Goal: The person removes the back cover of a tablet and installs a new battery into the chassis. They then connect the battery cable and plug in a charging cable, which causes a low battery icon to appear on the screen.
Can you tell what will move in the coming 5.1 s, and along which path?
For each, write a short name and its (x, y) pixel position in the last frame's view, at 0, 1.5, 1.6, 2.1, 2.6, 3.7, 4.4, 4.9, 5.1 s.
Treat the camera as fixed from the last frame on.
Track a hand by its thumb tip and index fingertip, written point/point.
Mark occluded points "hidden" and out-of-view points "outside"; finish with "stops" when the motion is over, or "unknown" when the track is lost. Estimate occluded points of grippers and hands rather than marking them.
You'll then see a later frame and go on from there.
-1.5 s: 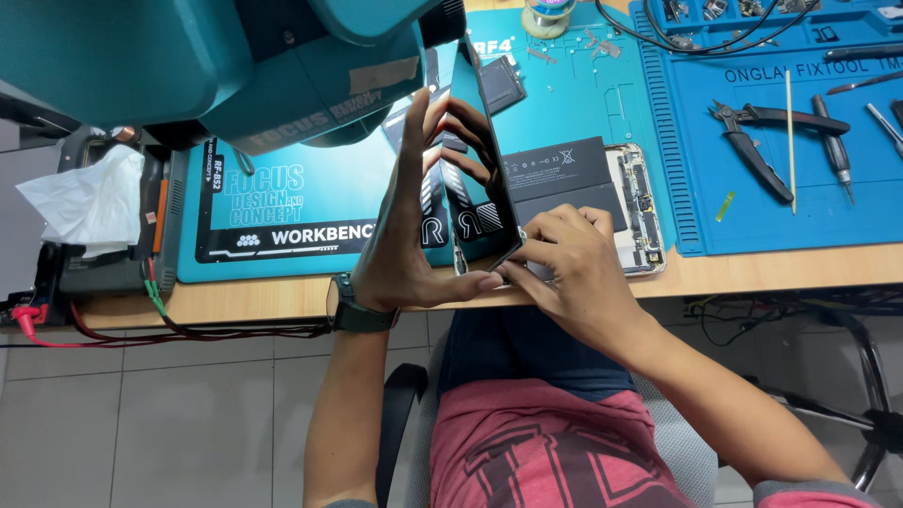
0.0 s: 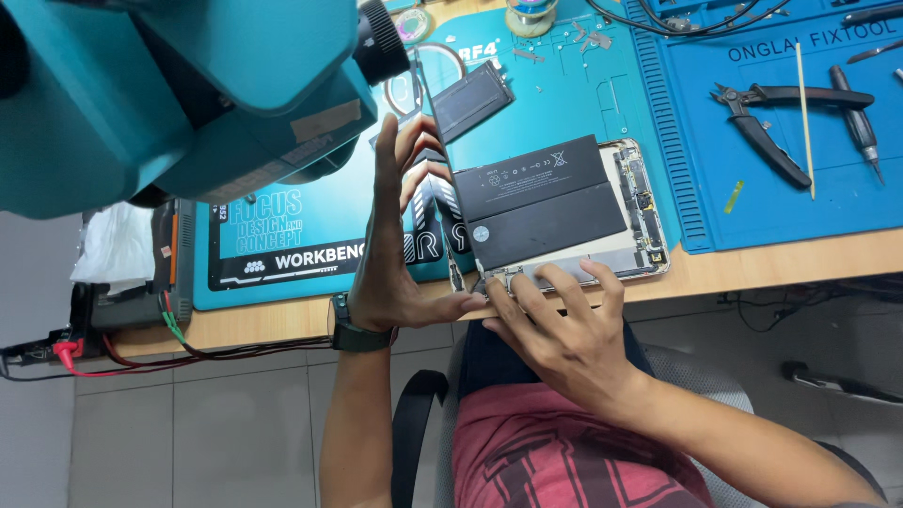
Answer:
black tablet display panel: (446, 176) (441, 172) (441, 175) (444, 182) (443, 183) (442, 186) (437, 184) (438, 194) (395, 216)
wide black tablet battery: (538, 203) (538, 203) (538, 203) (538, 203) (538, 203) (538, 203) (530, 210) (549, 210) (595, 174)
left hand: (482, 304)/(391, 130) (479, 307)/(390, 133) (480, 305)/(390, 133) (481, 307)/(389, 136) (484, 305)/(395, 129) (482, 303)/(388, 133) (479, 305)/(386, 135) (477, 315)/(393, 132) (380, 190)/(390, 138)
right hand: (489, 318)/(495, 288) (496, 317)/(501, 286) (498, 312)/(508, 283) (488, 312)/(507, 303) (508, 307)/(513, 289) (509, 294)/(496, 287) (557, 251)/(545, 164) (549, 248)/(573, 172) (507, 345)/(512, 306)

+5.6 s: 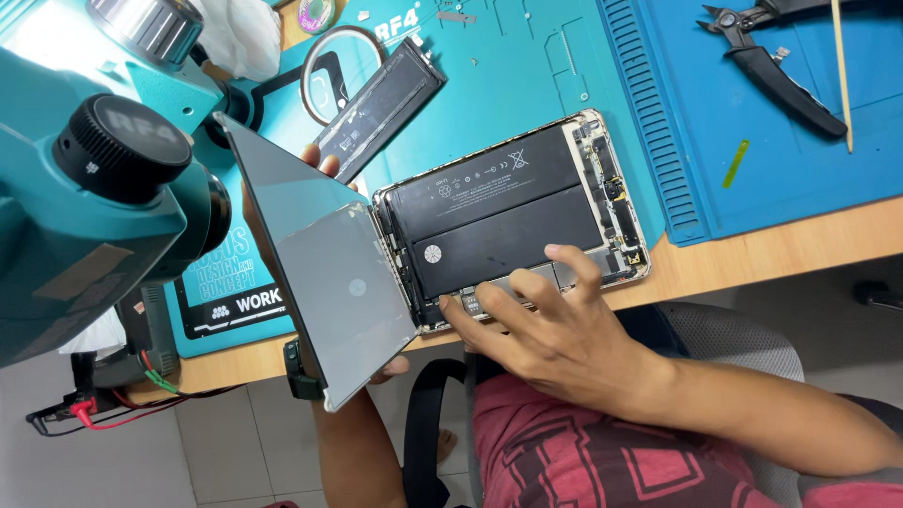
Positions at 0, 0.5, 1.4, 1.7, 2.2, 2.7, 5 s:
black tablet display panel: (322, 261) (330, 265) (337, 269) (340, 263) (445, 229) (509, 226) hidden
left hand: (338, 299)/(284, 180) (259, 195)/(326, 166) (345, 315)/(294, 183) (411, 391)/(262, 202) (476, 340)/(340, 163) (536, 319)/(494, 137) unknown
right hand: (490, 309)/(450, 309) (477, 330)/(453, 318) (460, 359)/(475, 351) (468, 361)/(474, 348) (718, 274)/(738, 282) (699, 281)/(706, 282) (847, 283)/(837, 274)

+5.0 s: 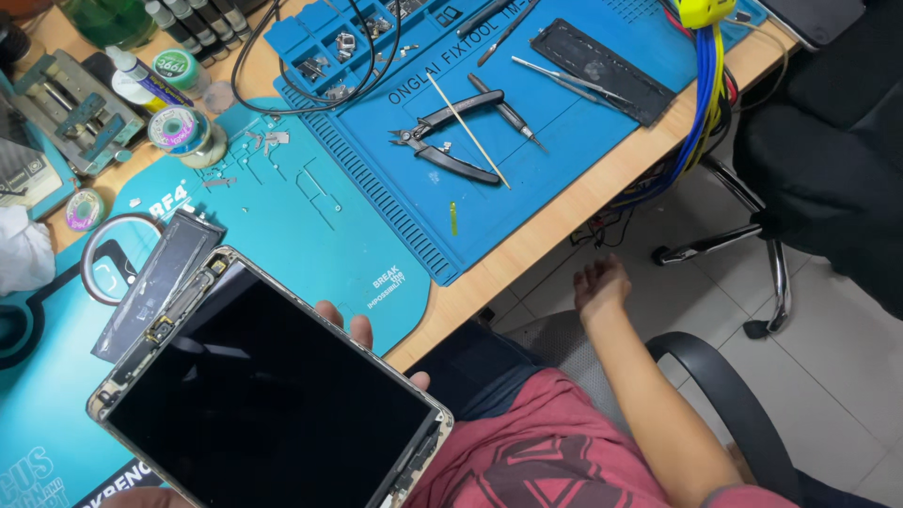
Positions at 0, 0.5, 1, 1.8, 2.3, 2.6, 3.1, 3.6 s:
tablet with silver chassis: hidden hidden hidden (308, 431) (299, 427) (290, 430) (209, 477) (235, 434)
black tablet display panel: hidden hidden hidden (311, 428) (301, 425) (295, 425) (221, 467) (247, 424)
black charging cable: hidden hidden (663, 225) (659, 236) (819, 192) (624, 323) (528, 378) (484, 393)
right hand: (614, 261)/(606, 258) (636, 213)/(629, 227) (656, 242)/(651, 252) (685, 248)/(684, 253) (832, 217)/(781, 193) (563, 366)/(554, 269) (457, 444)/(441, 407) (467, 399)/(458, 371)

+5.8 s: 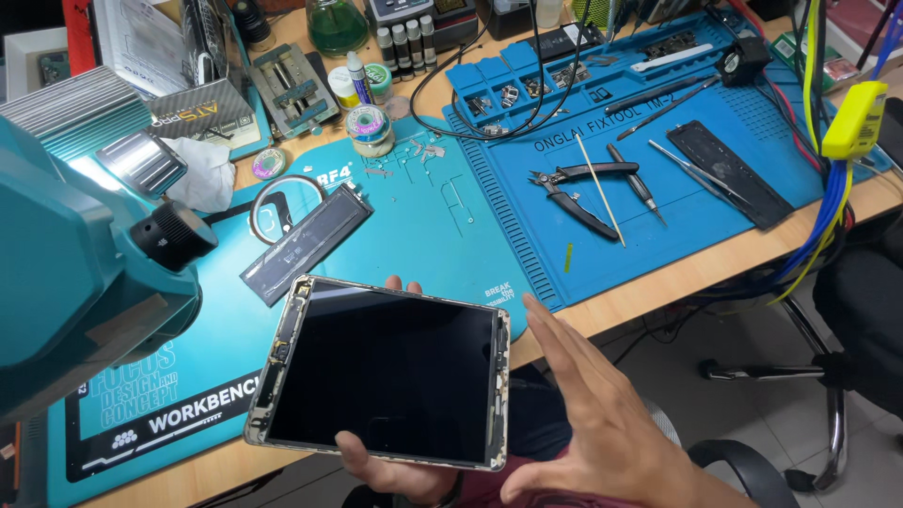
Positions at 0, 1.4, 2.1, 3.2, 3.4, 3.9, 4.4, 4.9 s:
tablet with silver chassis: (381, 374) (436, 340) (439, 329) (440, 332) (441, 332) (441, 328) (443, 328) (442, 320)
black tablet display panel: (384, 374) (436, 340) (439, 329) (440, 332) (441, 332) (441, 328) (443, 328) (442, 320)
left hand: (404, 434)/(374, 410) (421, 417)/(330, 342) (423, 407)/(346, 333) (433, 407)/(348, 317) (434, 408)/(350, 318) (436, 407)/(349, 318) (442, 409)/(345, 316) (436, 398)/(351, 308)
right hand: (500, 500)/(531, 319) (528, 405)/(487, 267) (588, 310)/(579, 204) (616, 213)/(616, 204) (612, 219)/(611, 207) (627, 209)/(622, 194) (612, 210)/(624, 190) (545, 141)/(546, 101)

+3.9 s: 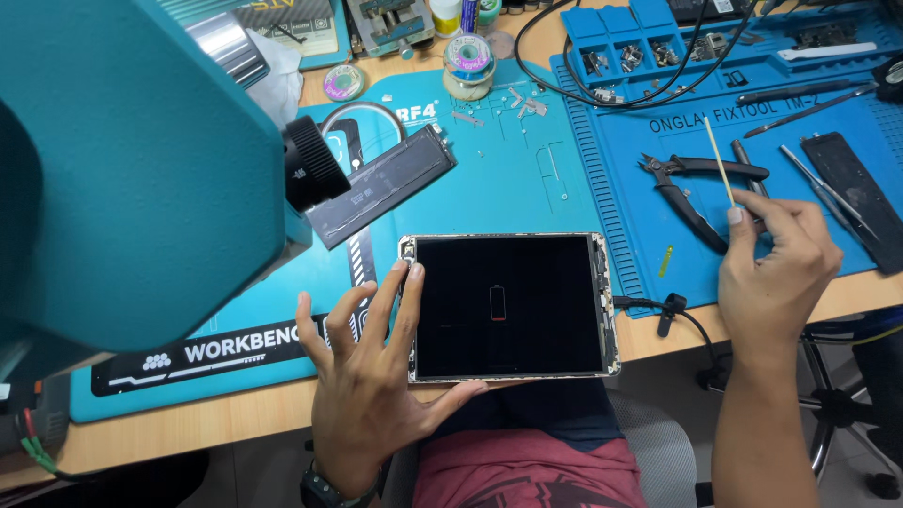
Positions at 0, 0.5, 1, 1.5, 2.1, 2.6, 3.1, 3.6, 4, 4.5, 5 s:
tablet with silver chassis: (508, 308) (509, 307) (507, 299) (519, 277) (511, 274) stops
black tablet display panel: (508, 308) (509, 307) (507, 299) (519, 277) (511, 274) stops
left hand: (492, 392)/(419, 280) (497, 395)/(413, 277) (491, 382)/(421, 269) (503, 348)/(454, 218) (409, 137)/(378, 168) (406, 139)/(392, 136) (412, 134)/(388, 114) (391, 156)/(365, 172) (402, 156)/(377, 138) (419, 153)/(401, 168) (419, 151)/(403, 177)
right hand: (738, 217)/(738, 198) (724, 215)/(747, 195) (686, 119)/(707, 69) (654, 70)/(666, 50) (735, 20)/(749, 22) (720, 29)/(735, 21) (732, 15)/(758, 36) (687, 51)/(707, 44) (673, 58)/(686, 59) (666, 62)/(685, 69) (664, 59)/(683, 59)

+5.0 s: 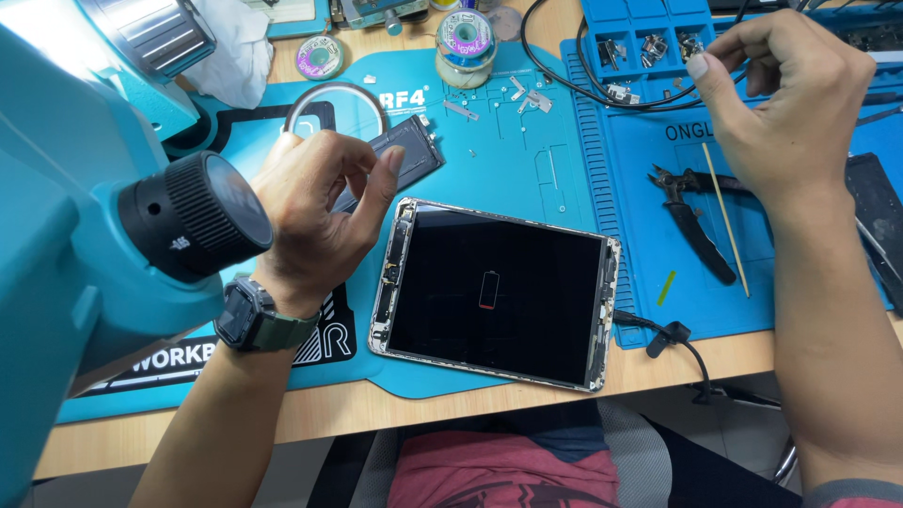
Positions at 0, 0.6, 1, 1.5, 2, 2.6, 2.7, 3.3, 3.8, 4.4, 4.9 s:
left hand: (396, 160)/(377, 187) (396, 161)/(376, 186) (397, 159)/(376, 180) (402, 163)/(382, 178) (404, 170)/(383, 185) (411, 170)/(388, 202) (412, 170)/(388, 202) (411, 169)/(385, 202) (421, 246)/(394, 242) (420, 253)/(400, 249) (410, 241)/(404, 238)
right hand: (693, 59)/(714, 60) (684, 68)/(705, 65) (680, 72)/(701, 65) (677, 81)/(697, 69) (673, 93)/(686, 76) (669, 95)/(681, 78) (669, 96)/(682, 78) (668, 99)/(679, 81) (618, 265)/(590, 216) (617, 289)/(603, 252) (623, 288)/(613, 256)

